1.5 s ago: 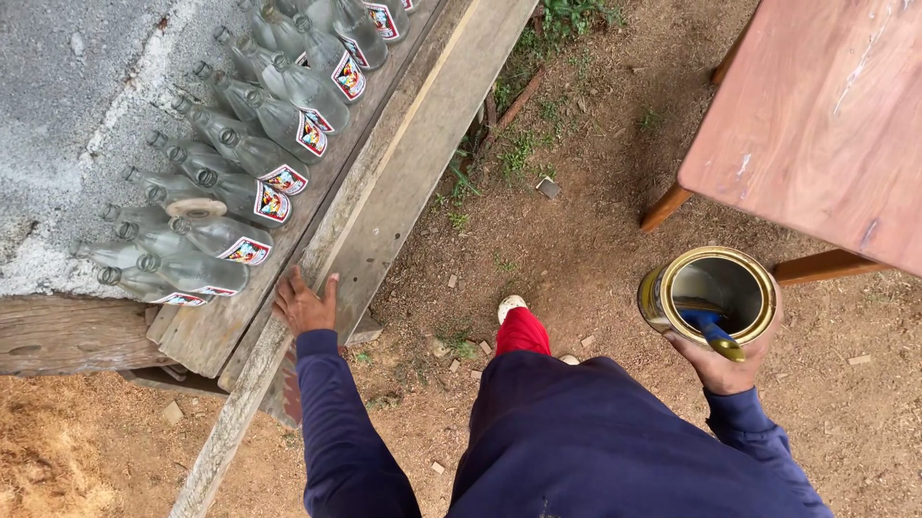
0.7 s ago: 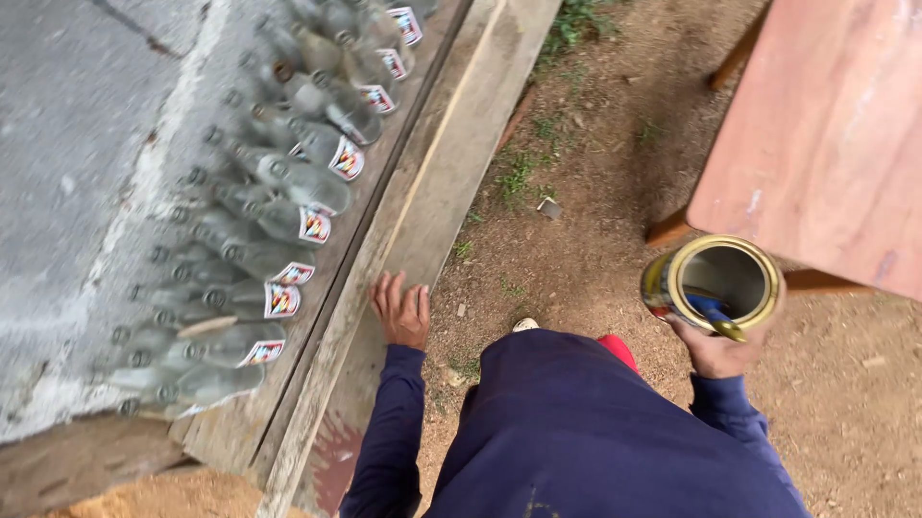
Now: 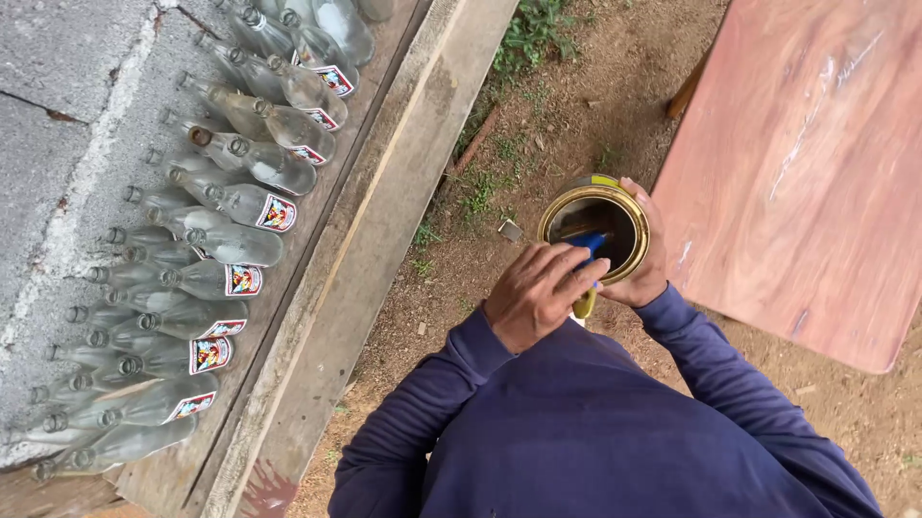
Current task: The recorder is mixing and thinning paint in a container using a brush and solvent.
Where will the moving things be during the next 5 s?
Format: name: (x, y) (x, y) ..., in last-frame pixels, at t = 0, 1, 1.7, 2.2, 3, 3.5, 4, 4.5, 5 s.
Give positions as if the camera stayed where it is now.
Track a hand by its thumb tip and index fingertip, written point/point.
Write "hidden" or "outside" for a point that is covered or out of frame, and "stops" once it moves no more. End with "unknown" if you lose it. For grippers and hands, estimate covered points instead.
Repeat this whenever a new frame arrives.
open green and yellow paint can: (594, 230) (655, 201) (654, 195) (665, 195) (675, 202) (684, 197) (695, 203) (690, 200) (679, 190)
blue paintbrush with yellow tip: (586, 259) (651, 207) (659, 226) (673, 220) (670, 215) (694, 213) (700, 213) (696, 213) (667, 204)
left hand: (590, 290)/(604, 256) (648, 231)/(672, 212) (665, 252)/(676, 228) (670, 250)/(695, 223) (689, 229)/(686, 205) (699, 223)/(706, 204) (712, 221)/(711, 204) (709, 221)/(708, 204) (673, 232)/(675, 211)
right hand: (576, 279)/(641, 196) (621, 257)/(710, 175) (639, 230)/(708, 170) (634, 242)/(714, 165) (636, 253)/(715, 166) (639, 243)/(705, 167) (649, 252)/(713, 173) (649, 252)/(718, 170) (643, 241)/(726, 153)

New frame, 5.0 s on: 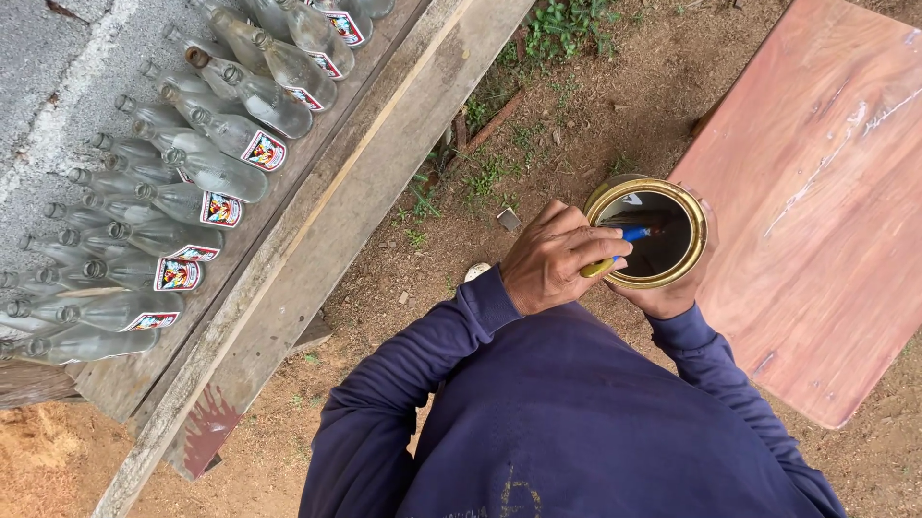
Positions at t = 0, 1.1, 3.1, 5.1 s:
open green and yellow paint can: (647, 230) (622, 228) (708, 154) (677, 68)
blue paintbrush with yellow tip: (624, 239) (619, 271) (697, 132) (654, 38)
left hand: (622, 268)/(629, 247) (628, 284)/(627, 267) unknown
right hand: (600, 270)/(700, 207) (586, 285)/(663, 222) (657, 168)/(760, 182) (623, 97)/(718, 75)

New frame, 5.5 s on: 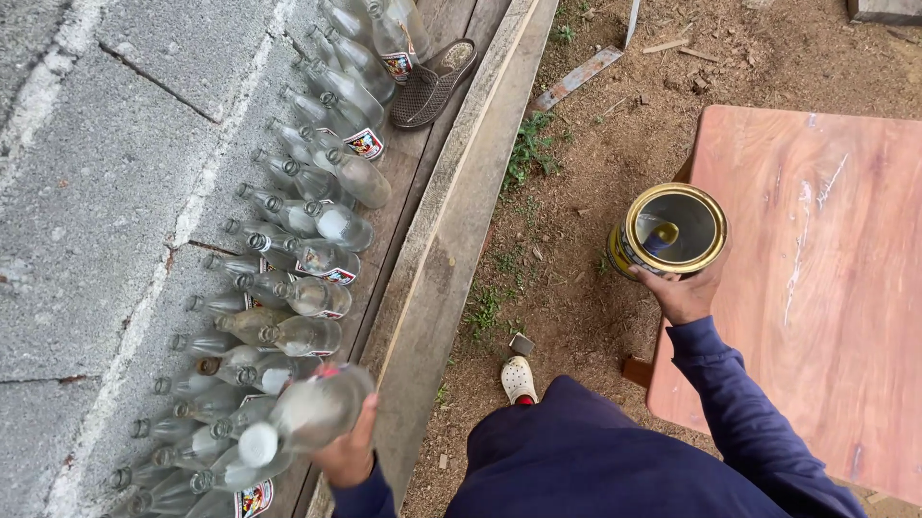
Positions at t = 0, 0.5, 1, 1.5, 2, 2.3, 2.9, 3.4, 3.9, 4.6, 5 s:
open green and yellow paint can: (668, 232) (603, 79) outside (473, 12) outside stops
blue paintbrush with yellow tip: (660, 239) (593, 75) outside outside outside outside outside outside outside outside outside
clear glass solvent bottle: (314, 413) (426, 176) (436, 133) (447, 132) (481, 94) (484, 99) (459, 138) (404, 145) (366, 126) (358, 95) (366, 107)
white bottle cap: (258, 445) (375, 81) outside outside outside outside outside (398, 81) (425, 149) (411, 87) (411, 87)
left hand: (372, 397)/(292, 380) (465, 207)/(445, 165) (475, 148)/(445, 122) (486, 134)/(434, 118) (503, 122)/(469, 85) (501, 134)/(481, 78) (473, 176)/(461, 123) (422, 179)/(416, 136) (399, 142)/(365, 112) (392, 98)/(336, 81) (399, 112)/(341, 94)
right hand: (634, 266)/(692, 225) (571, 126)/(647, 54) outside (470, 40)/outside (481, 18)/outside (483, 39)/(467, 15) (440, 53)/(445, 70) (472, 161)/(469, 159) (472, 224)/(457, 209) (484, 15)/(475, 5) (423, 21)/(415, 10)

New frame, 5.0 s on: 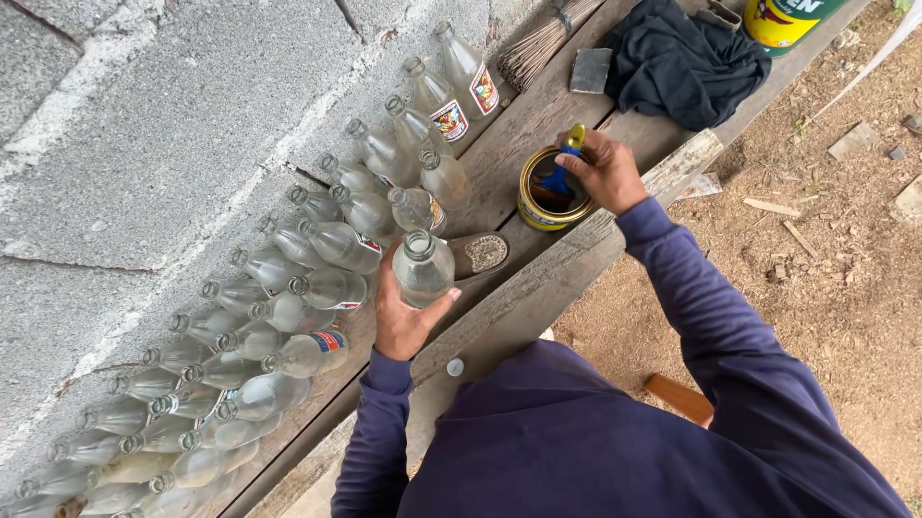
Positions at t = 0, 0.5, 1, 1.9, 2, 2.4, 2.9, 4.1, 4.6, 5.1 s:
open green and yellow paint can: (556, 189) (541, 218) (539, 226) (536, 234) (535, 234) (534, 235) (539, 224) (532, 176) stops
blue paintbrush with yellow tip: (565, 161) (555, 199) (553, 209) (545, 216) (545, 216) (542, 217) (549, 198) (576, 160) (585, 143) (540, 142)
clear glass solvent bottle: (424, 268) (467, 259) (467, 243) (464, 238) (464, 238) (462, 237) (468, 234) (445, 239) (442, 239) (427, 250)
left hand: (455, 292)/(406, 238) (462, 286)/(442, 225) (443, 271)/(451, 211) (428, 248)/(450, 207) (429, 248)/(450, 206) (427, 246)/(450, 206) (451, 265)/(449, 205) (476, 263)/(425, 206) (478, 270)/(426, 212) (456, 283)/(423, 228)
right hand: (559, 161)/(559, 142) (545, 215)/(547, 192) (544, 224)/(546, 199) (537, 231)/(538, 204) (537, 231)/(538, 204) (534, 231)/(535, 204) (546, 207)/(545, 184) (570, 159)/(572, 144) (586, 151)/(597, 123) (571, 259)/(575, 252)

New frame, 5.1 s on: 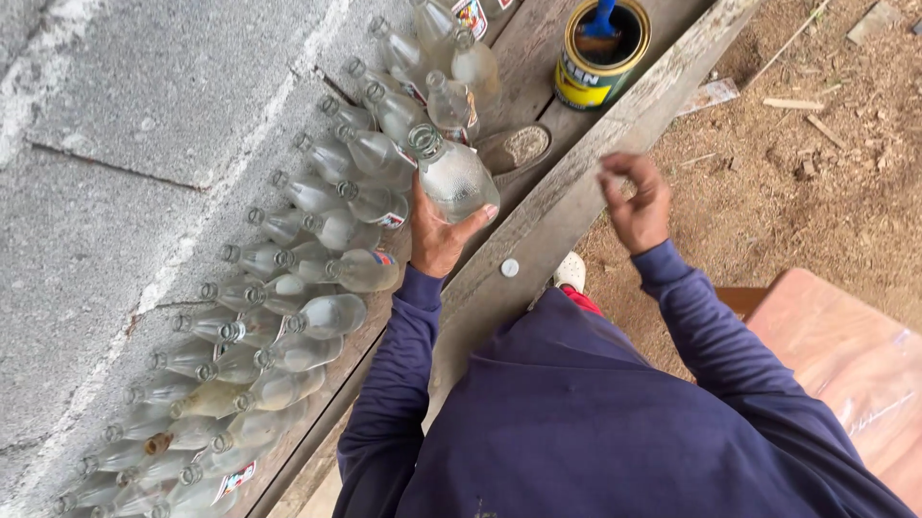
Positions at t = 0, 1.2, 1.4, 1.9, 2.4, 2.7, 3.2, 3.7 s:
clear glass solvent bottle: (455, 177) (489, 316) (497, 320) (503, 330) (530, 314) (437, 250) (378, 227) (392, 238)
white bottle cap: (509, 268) (542, 274) (554, 284) (531, 306) (561, 291) (441, 229) (358, 208) (371, 219)
left hand: (490, 209)/(448, 155) (514, 318)/(505, 240) (521, 321)/(513, 242) (536, 339)/(522, 258) (547, 332)/(544, 278) (484, 247)/(442, 184) (410, 215)/(360, 181) (396, 251)/(346, 222)
right hand: (600, 178)/(604, 169) (591, 241)/(579, 219) (601, 250)/(591, 226) (551, 260)/(567, 232) (573, 255)/(582, 236) (537, 288)/(575, 241) (550, 301)/(569, 274) (543, 285)/(580, 245)

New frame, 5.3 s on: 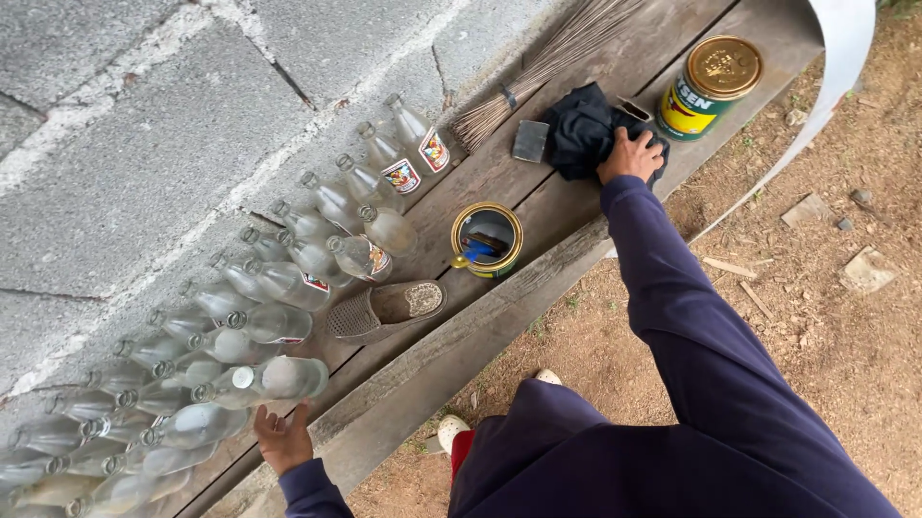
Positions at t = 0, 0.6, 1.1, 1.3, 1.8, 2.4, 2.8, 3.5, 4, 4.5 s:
open green and yellow paint can: (487, 240) (487, 240) (487, 240) (487, 240) (464, 249) (530, 233) (642, 184) (659, 195) (666, 209) (670, 198)
blue paintbrush with yellow tip: (474, 252) (474, 252) (474, 252) (474, 252) (450, 263) (523, 252) (666, 162) (700, 155) (713, 141) (707, 131)
black cloth rag: (594, 134) (587, 118) (312, 317) (336, 331) (339, 356) (320, 357) stops
left hand: (303, 400)/(260, 405) (317, 359)/(293, 340) (337, 342)/(323, 325) (329, 334)/(328, 333) (399, 348)/(348, 317) (521, 269)/(489, 239) (623, 202)/(632, 178) (657, 205)/(681, 191) (658, 197)/(685, 183) (651, 186)/(670, 162)
right hand: (590, 167)/(620, 129) (591, 92)/(600, 86) (342, 351)/(345, 312) (384, 379)/(381, 341) (458, 299)/(503, 221) (518, 279)/(547, 198) (608, 235)/(671, 161) (623, 246)/(693, 192) (628, 258)/(699, 202) (628, 249)/(699, 196)

